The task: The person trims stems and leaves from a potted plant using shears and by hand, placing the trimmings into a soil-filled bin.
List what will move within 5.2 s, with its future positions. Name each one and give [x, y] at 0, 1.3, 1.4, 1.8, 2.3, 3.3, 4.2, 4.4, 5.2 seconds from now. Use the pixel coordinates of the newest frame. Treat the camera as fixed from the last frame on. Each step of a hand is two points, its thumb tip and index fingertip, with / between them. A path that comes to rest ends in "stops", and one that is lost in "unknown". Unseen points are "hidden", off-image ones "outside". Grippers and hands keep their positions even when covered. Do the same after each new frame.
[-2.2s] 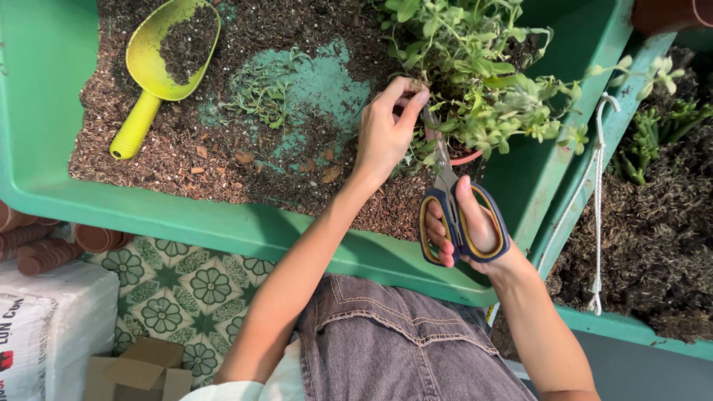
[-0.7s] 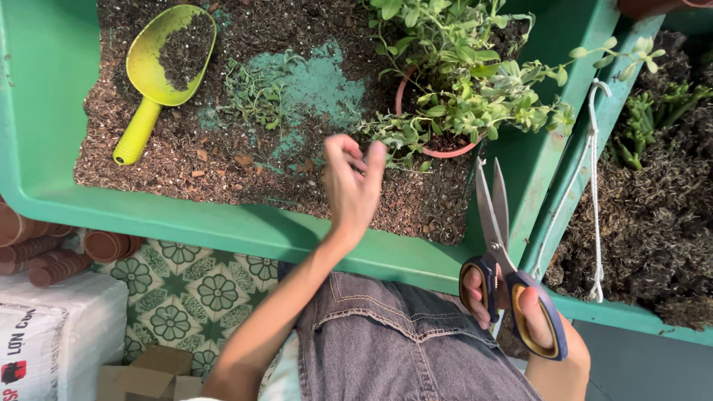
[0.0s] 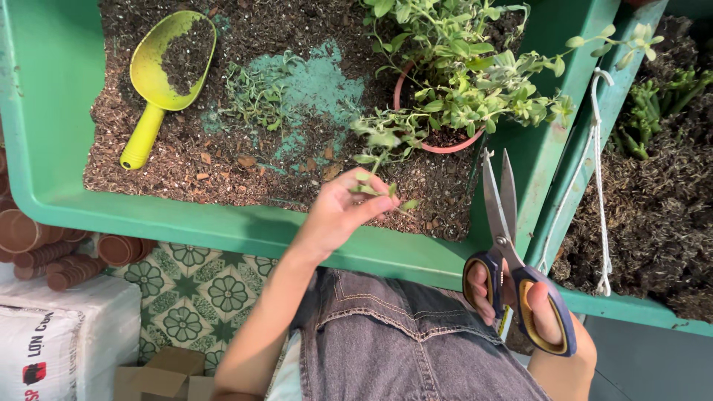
scissors with navy and yellow handles: [506, 245] [562, 242] [572, 242] [598, 243] [470, 249] [412, 228] [400, 204] [395, 201] [384, 193]
leafy plant in terracotta-colored pot: [448, 87] [440, 84] [436, 81] [367, 76] [354, 92] [368, 98] stops
left hand: [389, 203]/[388, 194] [435, 145]/[438, 156] [428, 141]/[436, 153] [324, 119]/[328, 108] [286, 95]/[297, 64] [347, 117]/[342, 103] [363, 117]/[359, 101] [335, 112]/[338, 104] [314, 120]/[321, 120]
right hand: [547, 285]/[478, 286] [592, 294]/[513, 276] [600, 294]/[521, 275] [611, 292]/[542, 261] [461, 284]/[473, 260] [420, 246]/[405, 270] [415, 207]/[394, 249] [410, 204]/[389, 247] [398, 198]/[382, 239]

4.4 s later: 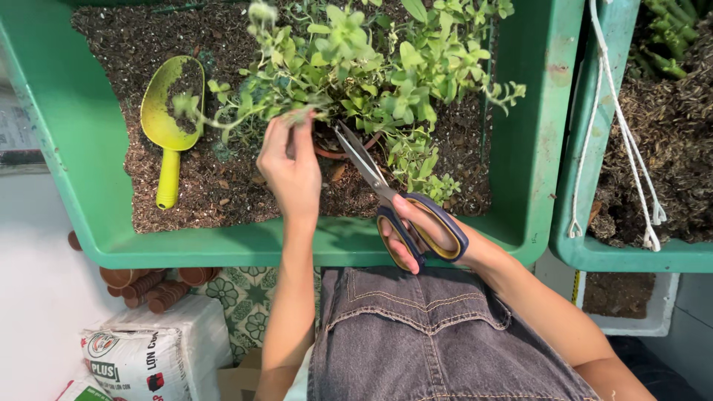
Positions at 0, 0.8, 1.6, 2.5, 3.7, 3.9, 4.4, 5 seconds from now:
scissors with navy and yellow handles: [384, 192] [377, 185] [381, 190] [409, 227] [367, 182] [367, 176] [366, 183] [364, 175]
left hand: [308, 119]/[310, 110] [295, 131]/[304, 128] [298, 133]/[311, 132] [194, 133]/[189, 125] [264, 106]/[271, 105] [265, 108]/[269, 110] [302, 120]/[295, 113] [284, 110]/[298, 111]
right hand: [398, 193]/[390, 239] [391, 188]/[386, 230] [392, 193]/[399, 233] [433, 249]/[407, 267] [380, 183]/[377, 226] [385, 177]/[378, 223] [379, 184]/[378, 227] [391, 162]/[379, 222]

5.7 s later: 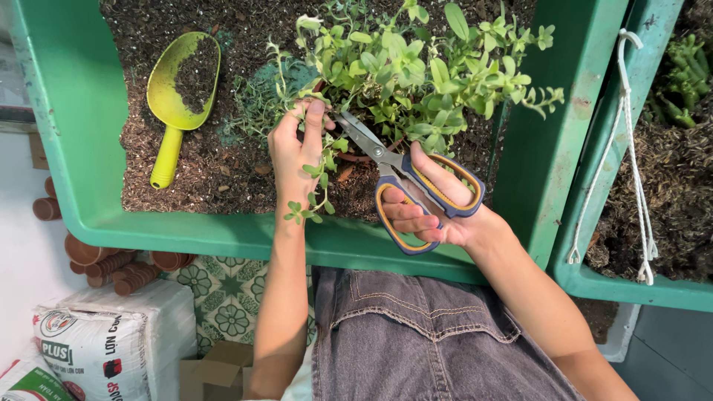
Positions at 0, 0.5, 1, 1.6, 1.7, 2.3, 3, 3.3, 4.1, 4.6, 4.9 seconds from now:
scissors with navy and yellow handles: [385, 158] [383, 163] [378, 173] [380, 173] [381, 172] [391, 190] [489, 216] [478, 215] [475, 207] [473, 213] [491, 204]
left hand: [318, 101]/[325, 108] [314, 95]/[323, 103] [315, 94]/[317, 97] [322, 99]/[323, 100] [324, 100]/[323, 99] [226, 102]/[235, 105] [268, 68]/[273, 52] [310, 68]/[308, 44] [418, 109]/[413, 86] [411, 110]/[399, 76] [380, 118]/[371, 101]
right hand: [418, 143]/[409, 200] [413, 147]/[403, 204] [415, 160]/[390, 221] [416, 161]/[393, 222] [415, 161]/[394, 222] [425, 186]/[407, 244] [532, 250]/[474, 267] [519, 254]/[466, 265] [489, 248]/[458, 240] [475, 247]/[463, 242] [493, 239]/[516, 219]

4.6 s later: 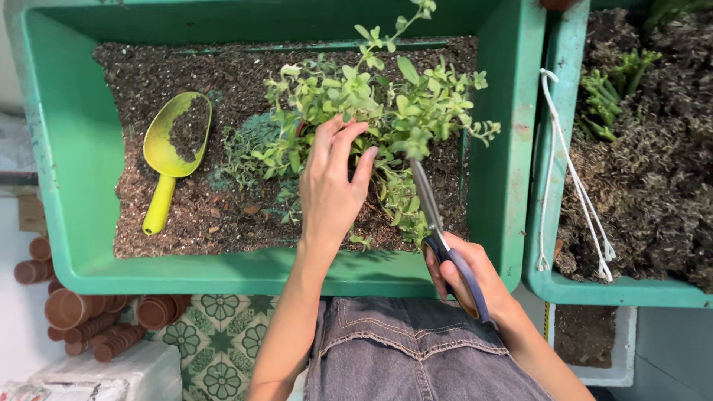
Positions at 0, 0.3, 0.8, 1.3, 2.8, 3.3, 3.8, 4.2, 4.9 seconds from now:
scissors with navy and yellow handles: [438, 237] [455, 230] [485, 233] [488, 231] [571, 210] [566, 195] [426, 195] [406, 186] [388, 169]
left hand: [374, 152]/[361, 126] [344, 155]/[335, 142] [356, 162]/[354, 160] [380, 196]/[381, 190] [344, 146]/[339, 138] [368, 151]/[337, 113] [359, 145]/[343, 125] [347, 134]/[340, 127] [335, 122]/[324, 123]
right hand: [442, 266]/[434, 267] [461, 261]/[479, 242] [492, 262]/[509, 246] [497, 260]/[512, 243] [540, 239]/[560, 229] [540, 234]/[570, 205] [460, 216]/[465, 174] [404, 216]/[443, 198] [403, 201]/[444, 169]

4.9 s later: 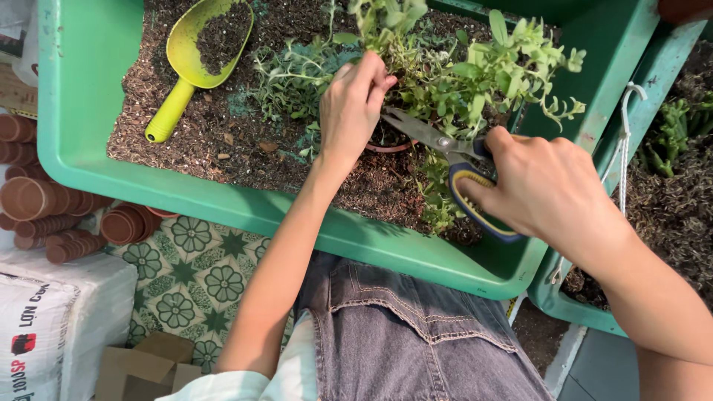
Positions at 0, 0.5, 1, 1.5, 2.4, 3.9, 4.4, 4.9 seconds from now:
scissors with navy and yellow handles: [450, 145] [465, 144] [448, 123] [452, 124] [459, 126] [494, 150] [493, 193] [475, 139]
left hand: [389, 80]/[378, 77] [400, 104]/[400, 76] [399, 103]/[399, 76] [400, 104]/[404, 72] [404, 103]/[407, 71] [421, 106]/[425, 88] [404, 89]/[397, 74] [389, 83]/[381, 77]
right hand: [459, 183]/[510, 160] [472, 180]/[531, 169] [448, 158]/[501, 143] [455, 158]/[505, 139] [463, 158]/[503, 148] [493, 211]/[555, 156] [516, 256]/[546, 189] [488, 183]/[544, 172]

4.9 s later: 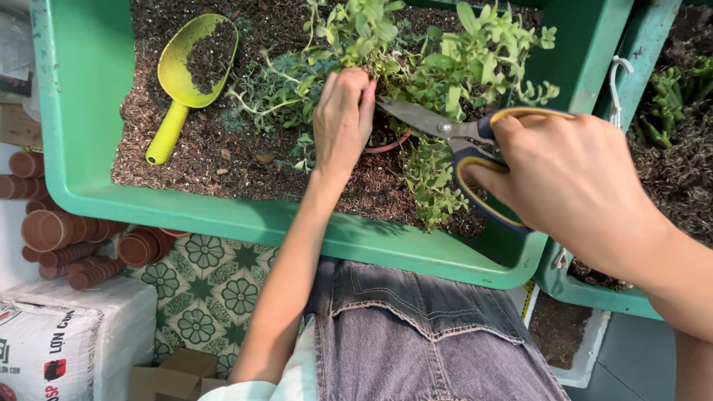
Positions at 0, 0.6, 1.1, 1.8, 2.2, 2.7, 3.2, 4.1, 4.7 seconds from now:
scissors with navy and yellow handles: [453, 130] [439, 120] [442, 120] [433, 115] [437, 115] [469, 129] [467, 145] [467, 154] [459, 122]
thin pale stem cutting: hidden hidden hidden hidden hidden [330, 40] [71, 26] [232, 35] [232, 35]
left hand: [371, 83]/[364, 78] [382, 101]/[381, 71] [382, 100]/[380, 71] [384, 102]/[383, 70] [388, 103]/[384, 68] [338, 88]/[335, 82] [130, 59]/[102, 49] [374, 88]/[368, 71] [365, 79]/[361, 71]
right hand: [471, 173]/[526, 157] [451, 157]/[508, 152] [447, 158]/[496, 149] [443, 150]/[485, 141] [475, 143]/[491, 136] [481, 171]/[538, 165] [481, 184]/[535, 172] [494, 190]/[523, 154] [481, 159]/[524, 118]

